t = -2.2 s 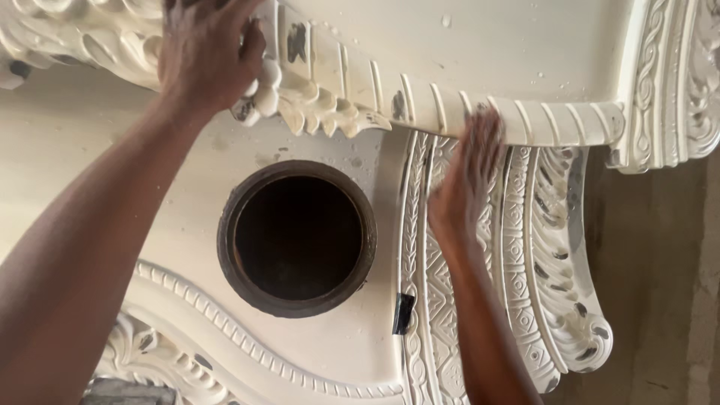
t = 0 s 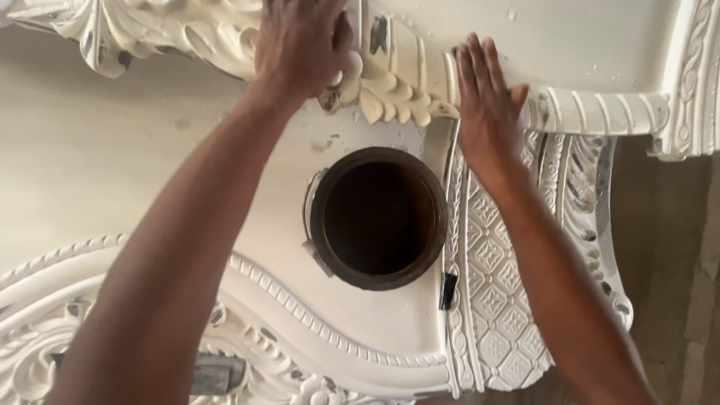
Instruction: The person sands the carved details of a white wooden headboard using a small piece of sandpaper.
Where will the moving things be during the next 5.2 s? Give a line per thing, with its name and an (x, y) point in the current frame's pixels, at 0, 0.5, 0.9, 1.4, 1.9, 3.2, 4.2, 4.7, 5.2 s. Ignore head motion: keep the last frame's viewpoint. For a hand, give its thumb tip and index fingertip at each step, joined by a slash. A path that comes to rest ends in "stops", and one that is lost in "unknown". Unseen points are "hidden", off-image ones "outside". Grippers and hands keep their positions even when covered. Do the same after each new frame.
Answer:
small black sandpaper piece: (458, 54) (469, 93) (466, 133) (449, 118) (428, 98) (373, 4) (371, 60) stops
right hand: (486, 116)/(461, 60) (500, 151)/(477, 89) (500, 183)/(471, 128) (367, 235)/(344, 213) (436, 161)/(402, 125) (406, 86)/(376, 18) (383, 124)/(365, 57) (385, 111)/(371, 42) (379, 123)/(368, 63)

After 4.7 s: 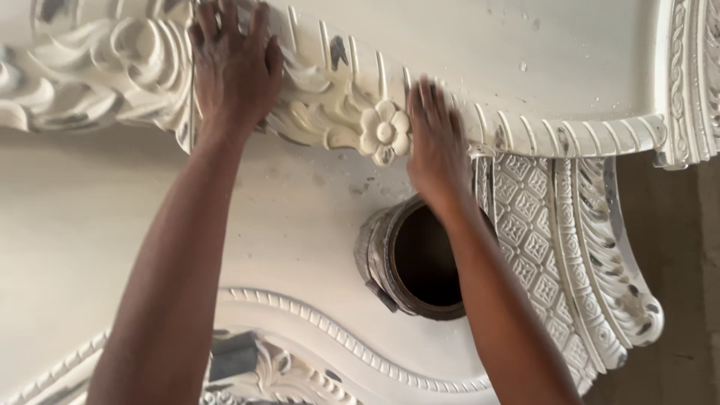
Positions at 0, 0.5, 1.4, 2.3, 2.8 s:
small black sandpaper piece: (419, 106) (419, 106) (428, 108) (424, 99) (396, 71)
left hand: (270, 45)/(256, 10) (268, 42)/(256, 2) (267, 44)/(256, 3) (269, 40)/outside (270, 44)/(255, 8)
right hand: (431, 147)/(416, 91) (430, 158)/(417, 110) (437, 158)/(422, 98) (418, 158)/(416, 92) (403, 118)/(407, 58)

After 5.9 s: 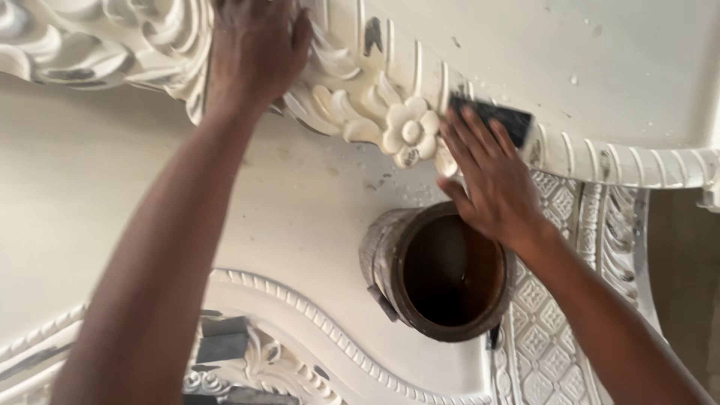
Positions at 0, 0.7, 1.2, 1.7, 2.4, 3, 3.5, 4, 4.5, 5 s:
small black sandpaper piece: (493, 119) (494, 116) (464, 82) (417, 43) (405, 69) (409, 40) (416, 76) (408, 84) hidden hidden
right hand: (438, 170)/(446, 115) (447, 157)/(449, 102) (410, 122)/(417, 68) (369, 89)/(376, 38) (359, 116)/(370, 54) (353, 66)/(377, 13) (338, 91)/(371, 32) (347, 116)/(378, 47) (371, 94)/(388, 20) (364, 80)/(382, 8)

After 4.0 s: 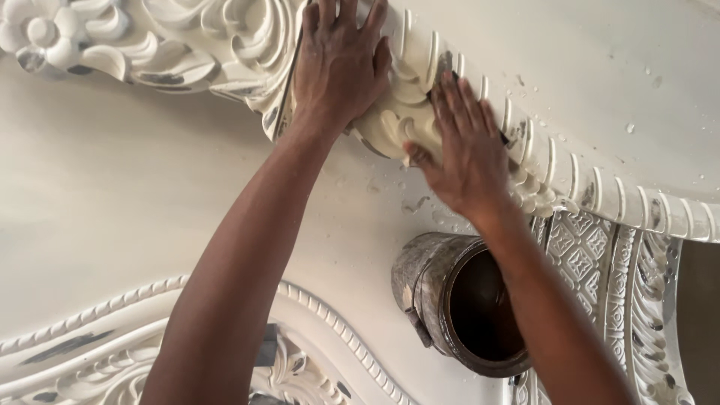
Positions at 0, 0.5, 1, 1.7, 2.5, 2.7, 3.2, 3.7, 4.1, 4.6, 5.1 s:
small black sandpaper piece: (468, 113) hidden hidden (440, 40) (437, 36) (456, 81) (455, 58) (449, 26) (449, 28) (458, 76) (462, 85)
right hand: (406, 138)/(440, 76) (433, 119)/(452, 52) (430, 106)/(449, 42) (445, 119)/(436, 63) (444, 109)/(437, 53) (457, 146)/(446, 85) (449, 125)/(450, 65) (448, 90)/(454, 37) (437, 101)/(449, 36) (456, 124)/(454, 69) (458, 142)/(453, 85)

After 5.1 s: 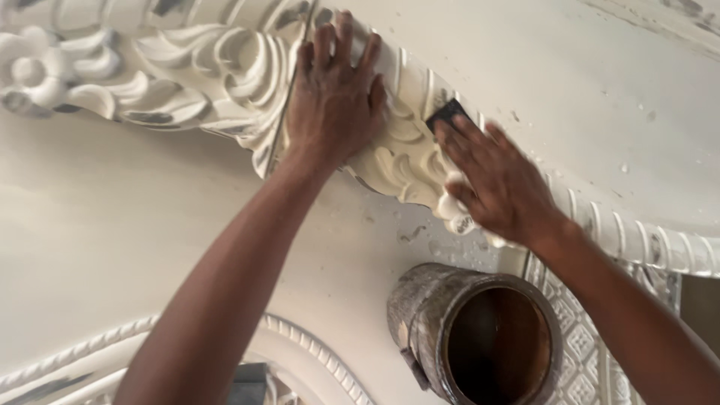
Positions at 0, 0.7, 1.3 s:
small black sandpaper piece: (448, 118) (451, 121) (436, 76)
left hand: (377, 78)/(368, 33) (375, 79)/(365, 34) (372, 70)/(364, 5)
right hand: (445, 172)/(440, 117) (446, 176)/(438, 120) (413, 140)/(430, 78)

